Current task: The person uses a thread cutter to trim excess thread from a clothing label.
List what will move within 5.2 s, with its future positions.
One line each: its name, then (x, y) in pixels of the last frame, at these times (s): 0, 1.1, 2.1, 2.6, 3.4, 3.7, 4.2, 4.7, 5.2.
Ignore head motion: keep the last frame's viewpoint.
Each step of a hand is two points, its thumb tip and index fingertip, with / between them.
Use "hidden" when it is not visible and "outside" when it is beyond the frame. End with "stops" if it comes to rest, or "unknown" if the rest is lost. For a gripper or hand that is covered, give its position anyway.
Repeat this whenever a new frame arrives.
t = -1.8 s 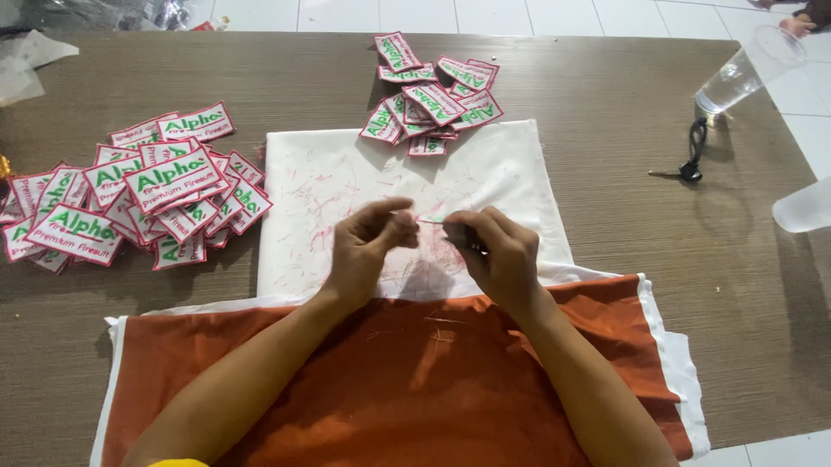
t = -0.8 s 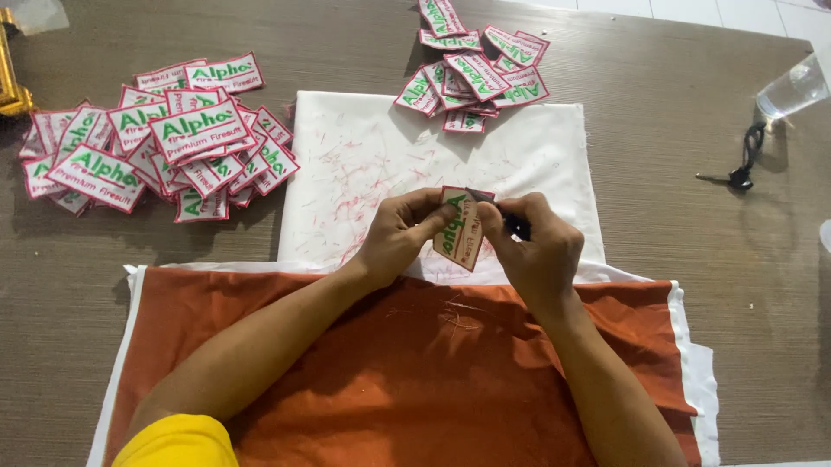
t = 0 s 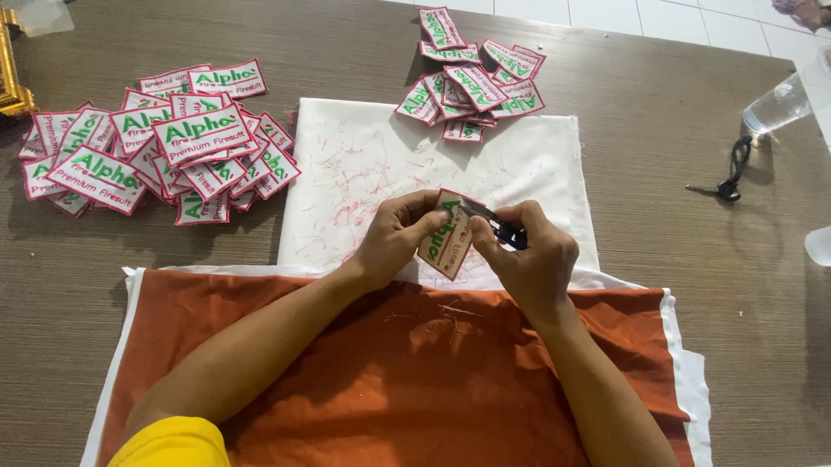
embroidered Alpha clothing label: (451, 235) (473, 188) (476, 234) (466, 196) (459, 215) (462, 242) (446, 228) (447, 231) (452, 237)
black thread cutter snips: (499, 224) (518, 223) (536, 212) (534, 210) (527, 219) (522, 218) (504, 210) (506, 217) (508, 225)
left hand: (452, 213)/(462, 202) (443, 204)/(456, 194) (471, 230)/(477, 212) (455, 203)/(444, 195) (447, 195)/(441, 146) (480, 230)/(478, 212) (457, 210)/(455, 209) (457, 213)/(457, 211) (465, 216)/(466, 212)
right hand: (475, 220)/(500, 219) (497, 214)/(497, 198) (499, 202)/(502, 197) (512, 198)/(507, 205) (491, 219)/(495, 216) (496, 215)/(494, 215) (509, 205)/(498, 226) (492, 213)/(493, 245) (481, 218)/(477, 227)

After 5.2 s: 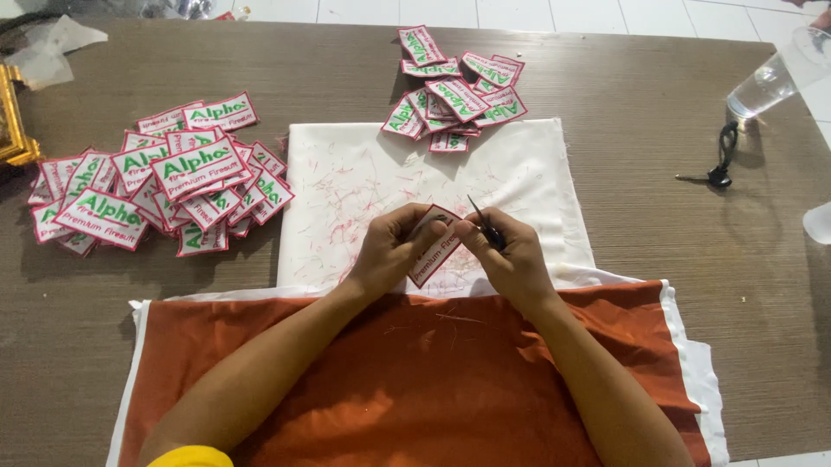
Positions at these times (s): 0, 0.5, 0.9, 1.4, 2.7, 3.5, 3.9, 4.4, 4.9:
embroidered Alpha clothing label: (435, 245) (463, 196) (467, 222) (463, 254) (438, 244) stops
black thread cutter snips: (488, 228) (526, 207) (508, 215) (500, 221) (482, 221) (492, 232) (481, 234) (493, 230) (484, 235)
left hand: (445, 224)/(447, 220) (437, 208)/(442, 205) (434, 205)/(430, 191) (464, 235)/(462, 210) (441, 222)/(451, 210) (441, 228)/(451, 224) (440, 229)/(452, 226) (438, 222)/(447, 219) (440, 225)/(443, 199)
right hand: (461, 224)/(459, 233) (503, 200)/(499, 216) (484, 210)/(478, 214) (476, 214)/(472, 218) (463, 223)/(481, 205) (468, 236)/(485, 221) (460, 239)/(478, 223) (472, 230)/(484, 221) (463, 237)/(481, 225)

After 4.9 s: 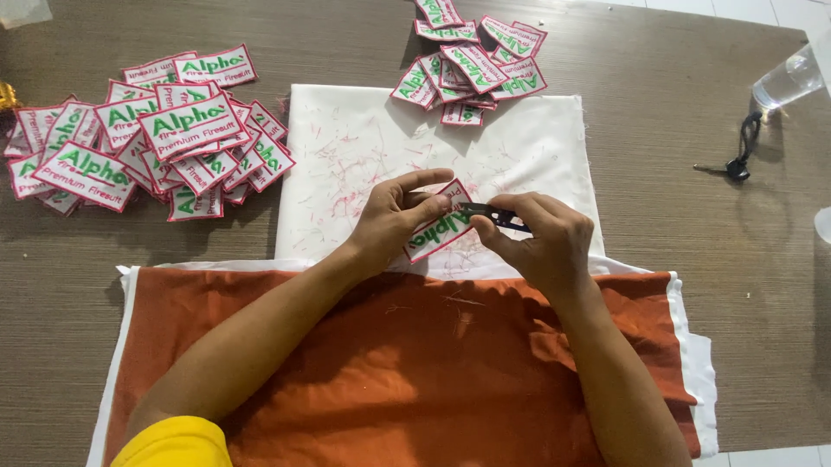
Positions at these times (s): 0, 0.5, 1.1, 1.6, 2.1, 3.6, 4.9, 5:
embroidered Alpha clothing label: (439, 222) (444, 222) (444, 227) (451, 216) (445, 215) (454, 205) stops
black thread cutter snips: (495, 215) (516, 200) (504, 205) (520, 191) (504, 208) (493, 215) stops
left hand: (447, 202)/(452, 174) (449, 202)/(452, 174) (438, 169)/(445, 171) (458, 213)/(460, 198) (451, 208)/(459, 194) (450, 210)/(458, 185) stops
right hand: (472, 217)/(492, 205) (493, 197)/(501, 193) (470, 202)/(472, 206) (511, 190)/(512, 185) (480, 212)/(512, 206) (478, 218)/(502, 209) stops

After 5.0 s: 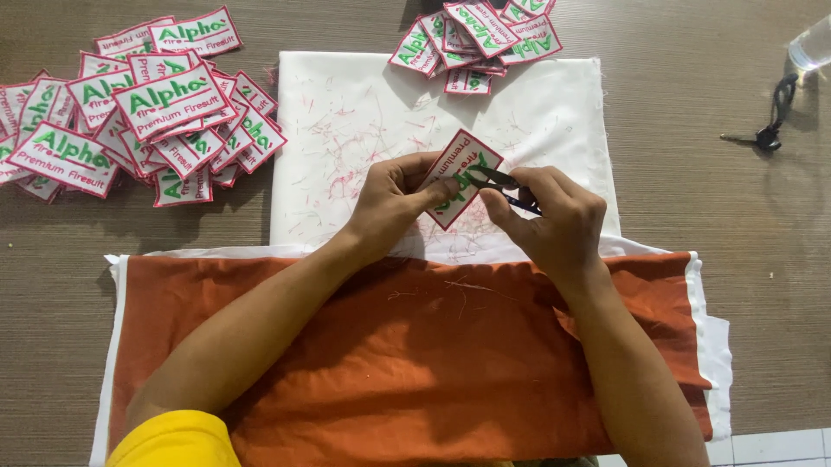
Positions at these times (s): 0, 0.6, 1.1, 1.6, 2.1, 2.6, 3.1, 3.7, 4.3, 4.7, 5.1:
embroidered Alpha clothing label: (458, 179) (459, 180) (461, 176) (448, 173) (445, 181) (453, 187) (457, 188) (459, 192) (462, 186) (439, 172) (439, 175)
black thread cutter snips: (505, 187) (507, 188) (507, 192) (516, 178) (503, 183) (540, 192) (559, 184) (577, 160) (523, 173) (508, 190) (485, 192)
left hand: (460, 188)/(463, 155) (461, 188)/(464, 160) (467, 184)/(464, 155) (451, 183)/(451, 150) (453, 187)/(455, 150) (452, 193)/(458, 155) (455, 196)/(463, 158) (455, 200)/(463, 163) (463, 196)/(464, 163) (451, 181)/(450, 165) (453, 176)/(454, 161)
right hand: (483, 187)/(506, 179) (482, 187)/(509, 183) (474, 190)/(477, 191) (495, 181)/(523, 172) (483, 185)/(511, 180) (493, 184)/(521, 168) (533, 163)/(542, 167) (566, 144)/(553, 160) (472, 185)/(495, 170) (488, 189)/(498, 187) (468, 197)/(492, 193)

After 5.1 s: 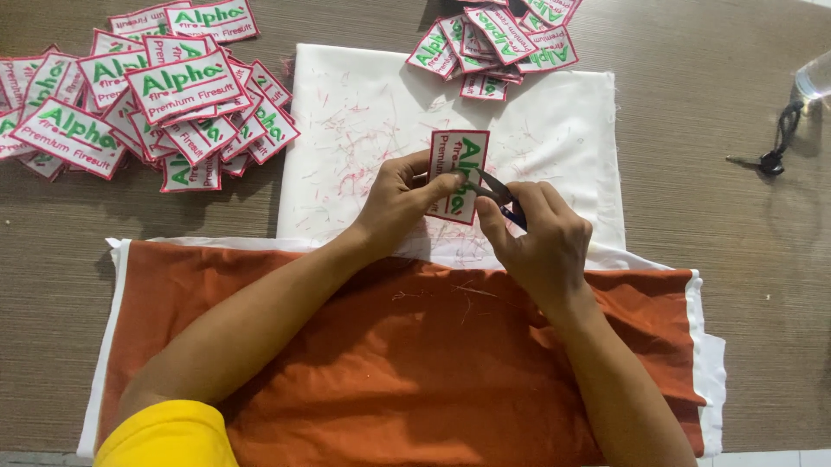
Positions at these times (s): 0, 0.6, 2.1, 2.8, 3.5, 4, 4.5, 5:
embroidered Alpha clothing label: (456, 176) (458, 182) (469, 189) (477, 203) (479, 185) stops
black thread cutter snips: (500, 196) (507, 199) (531, 192) (548, 195) (522, 192) (515, 194) (513, 201) (518, 205)
left hand: (470, 179)/(471, 163) (466, 181)/(474, 179) (477, 183)/(482, 183) (469, 204)/(484, 197) (469, 196)/(482, 171) (473, 187)/(480, 170) (474, 187)/(483, 177) (473, 189)/(481, 180)
right hand: (483, 200)/(506, 197) (484, 197)/(506, 196) (516, 184)/(527, 186) (516, 185)/(522, 186) (503, 193)/(528, 183) (498, 191)/(518, 182) (488, 198)/(508, 193) (496, 195)/(507, 198)

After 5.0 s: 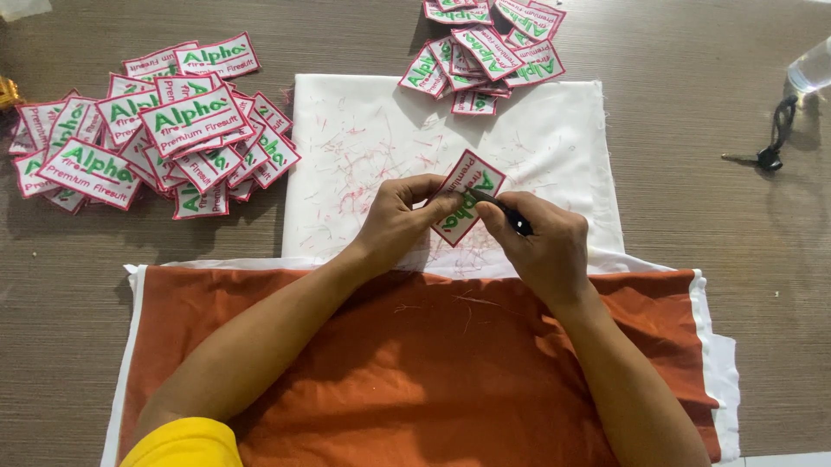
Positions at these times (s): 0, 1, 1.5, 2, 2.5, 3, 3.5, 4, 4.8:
embroidered Alpha clothing label: (465, 197) (491, 192) (483, 182) (485, 184) (485, 192) (487, 194) (474, 196) (499, 178) (497, 179)
black thread cutter snips: (505, 211) (546, 189) (500, 191) (498, 194) (518, 204) (510, 208) (510, 215) (540, 198) (506, 199)
left hand: (461, 198)/(469, 189) (468, 205)/(474, 190) (461, 196)/(463, 178) (459, 196)/(465, 179) (462, 203)/(471, 191) (463, 204)/(470, 190) (474, 211)/(472, 188) (425, 167)/(466, 187) (461, 193)/(464, 181)
right hand: (483, 202)/(494, 205) (514, 187)/(504, 187) (481, 193)/(507, 176) (482, 194)/(507, 180) (498, 198)/(511, 188) (486, 201)/(508, 197) (478, 205)/(478, 208) (509, 185)/(498, 190) (485, 201)/(521, 192)

